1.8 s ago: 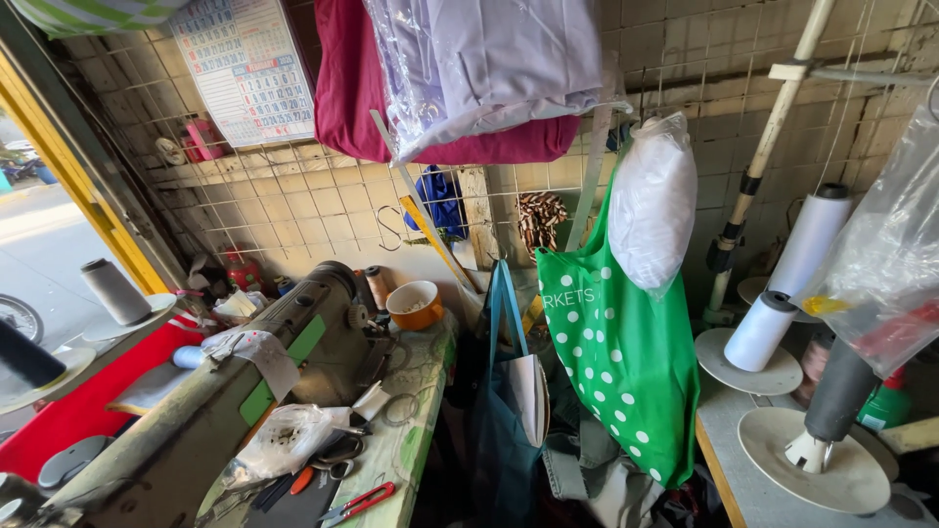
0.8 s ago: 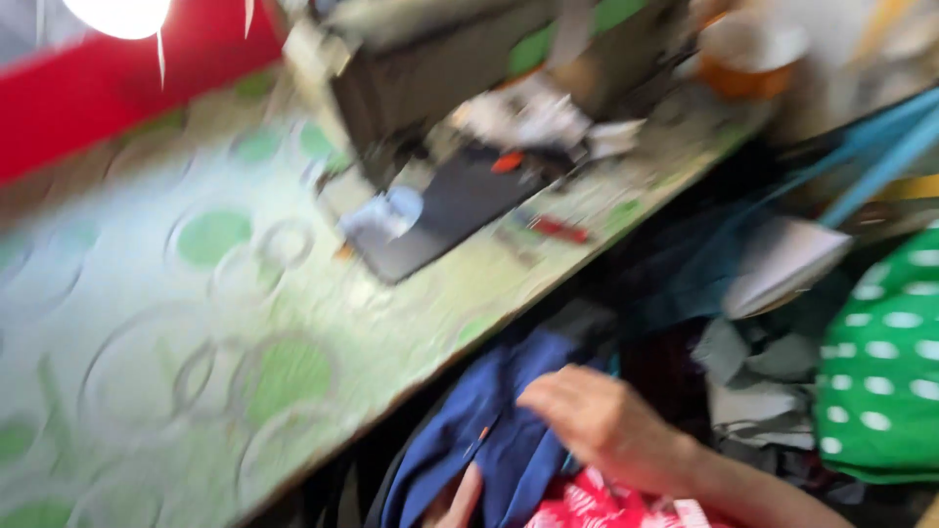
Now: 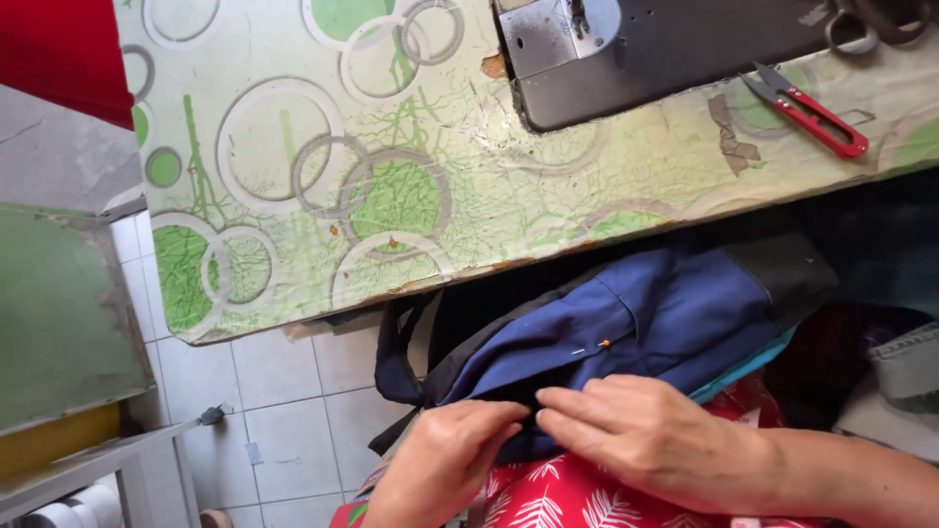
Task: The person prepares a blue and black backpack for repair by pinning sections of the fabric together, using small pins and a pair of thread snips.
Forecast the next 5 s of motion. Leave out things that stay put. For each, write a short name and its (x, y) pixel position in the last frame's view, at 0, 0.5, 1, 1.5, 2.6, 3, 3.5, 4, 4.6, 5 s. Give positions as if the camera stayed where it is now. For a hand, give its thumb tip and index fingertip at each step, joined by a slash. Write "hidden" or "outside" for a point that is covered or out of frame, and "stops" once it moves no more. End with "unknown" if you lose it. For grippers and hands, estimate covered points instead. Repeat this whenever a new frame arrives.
blue and black backpack: (602, 337) (591, 345) (590, 353) (639, 385) (650, 370) (649, 360) (673, 367) (654, 361) (642, 357) (650, 385)
left hand: (520, 427)/(527, 410) (488, 343)/(513, 307) (531, 300)/(543, 294) (499, 377)/(580, 303) (665, 314)/(694, 296) (678, 280)/(718, 271) (755, 373)/(781, 275) (723, 295)/(759, 257) (726, 322)/(772, 266) (613, 381)/(662, 339)
right hand: (578, 434)/(546, 416) (551, 425)/(564, 440) (624, 438)/(618, 424) (785, 477)/(751, 436) (791, 372)/(812, 376) (794, 354)/(800, 361) (812, 355)/(800, 353) (783, 353)/(769, 345) (771, 348)/(757, 338) (689, 406)/(692, 403)

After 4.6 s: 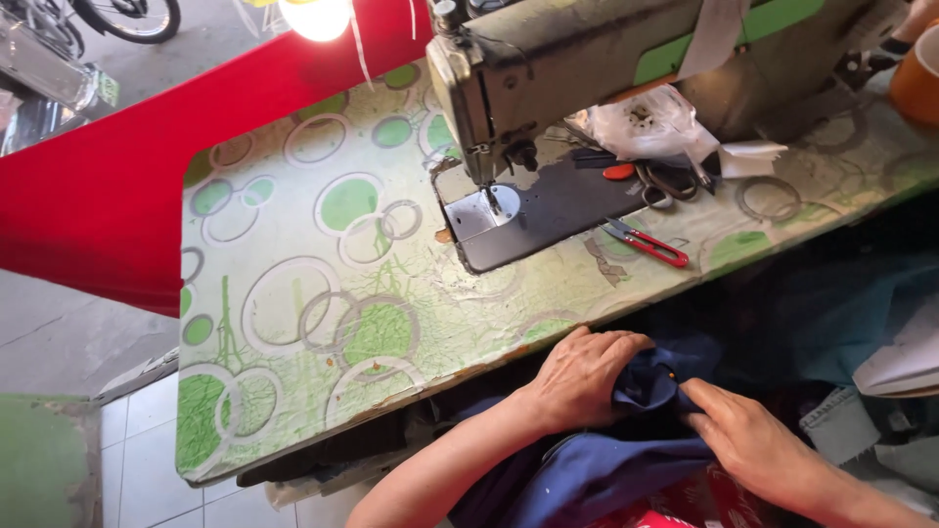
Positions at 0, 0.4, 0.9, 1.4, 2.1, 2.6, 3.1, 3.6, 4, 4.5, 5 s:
blue and black backpack: (587, 440) (580, 450) outside outside (228, 299) (240, 280) (223, 288) (243, 293) (241, 294) (242, 287) (249, 279)
left hand: (635, 395)/(648, 345) (552, 452)/(579, 409) outside outside (291, 293)/(241, 251) (314, 252)/(280, 214) (258, 240)/(265, 245) (297, 274)/(280, 242) (277, 239)/(269, 241) (288, 219)/(279, 222) (291, 209)/(277, 208)
right hand: (688, 418)/(677, 412) (612, 462)/(614, 459) outside outside (379, 235)/(327, 198) (349, 242)/(345, 198) (344, 204)/(304, 200) (357, 198)/(331, 213) (359, 205)/(315, 192) (321, 321)/(314, 309) (331, 290)/(339, 276)

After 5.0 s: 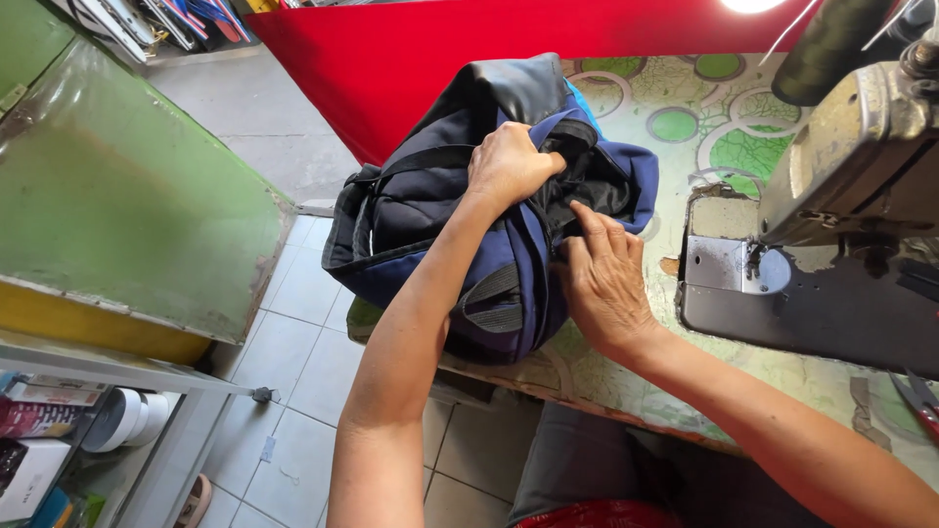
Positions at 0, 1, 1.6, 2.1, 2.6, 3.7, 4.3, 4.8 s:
blue and black backpack: (491, 210) (505, 204) (496, 220) (495, 225) (497, 225) (494, 220) (490, 220) (483, 228)
left hand: (562, 165)/(545, 155) (552, 129)/(529, 106) (561, 177)/(543, 141) (547, 183)/(558, 177) (556, 191)/(548, 185) (537, 184)/(541, 162) (546, 191)/(539, 206) (526, 235)/(531, 204)
right hand: (553, 260)/(570, 253) (538, 360)/(545, 384) (575, 266)/(579, 244) (601, 200)/(584, 180) (591, 219)/(571, 204) (565, 196)/(575, 182) (590, 203)/(581, 179) (592, 205)/(594, 187)

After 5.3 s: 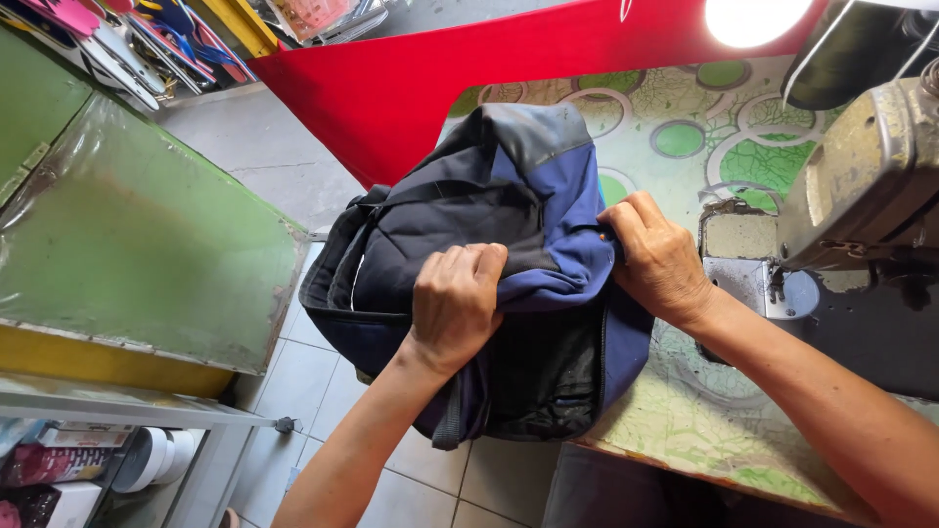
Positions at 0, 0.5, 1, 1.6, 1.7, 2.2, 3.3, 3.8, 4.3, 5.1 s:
blue and black backpack: (481, 274) (482, 282) (486, 285) (477, 267) (477, 273) (497, 258) (510, 234) (496, 229) (513, 222) (522, 225)
left hand: (496, 279)/(501, 262) (507, 296)/(519, 263) (491, 304)/(503, 235) (432, 419)/(423, 363) (419, 393)/(411, 351) (472, 252)/(436, 247) unknown
right hand: (602, 238)/(604, 220) (602, 239)/(594, 233) (607, 265)/(586, 226) (608, 246)/(598, 226) (612, 254)/(594, 225) (521, 388)/(495, 353) (553, 414)/(540, 400) (585, 417)/(568, 390) (527, 395)/(505, 372) (642, 245)/(632, 220)

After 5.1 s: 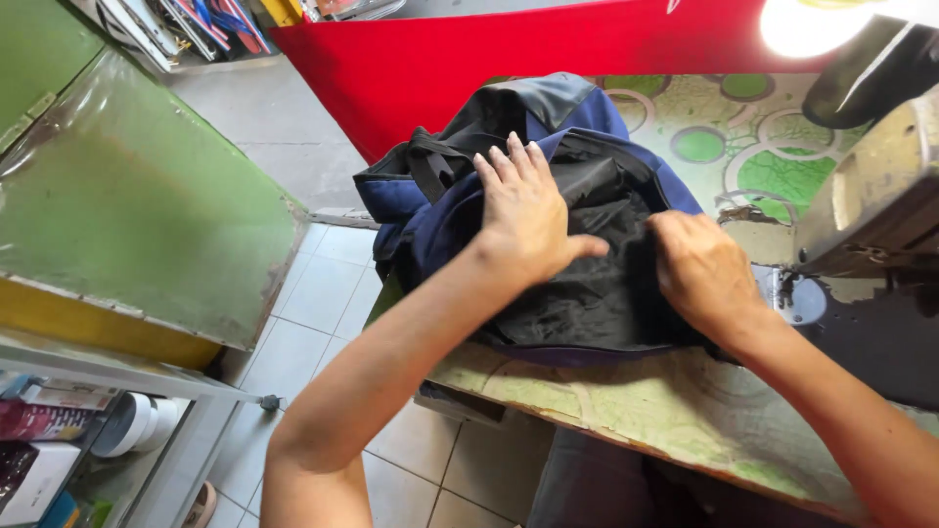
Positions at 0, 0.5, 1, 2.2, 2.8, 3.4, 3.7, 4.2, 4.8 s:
blue and black backpack: (543, 220) (552, 223) (554, 232) (535, 226) (538, 241) (529, 242) (533, 238) (538, 248) (529, 248)
left hand: (601, 242)/(534, 145) (580, 170)/(605, 126) (537, 146)/(548, 121) (599, 320)/(601, 302) (576, 358)/(602, 325) (593, 363)/(600, 352) (633, 387)/(622, 330) (602, 310)/(605, 310) (603, 310)/(609, 302)
right hand: (658, 250)/(651, 224) (702, 235)/(712, 218) (693, 228)/(680, 202) (633, 239)/(630, 238) (744, 279)/(765, 245) (566, 216)/(568, 206) (588, 204)/(572, 198) (629, 217)/(601, 206) (653, 247)/(671, 203)

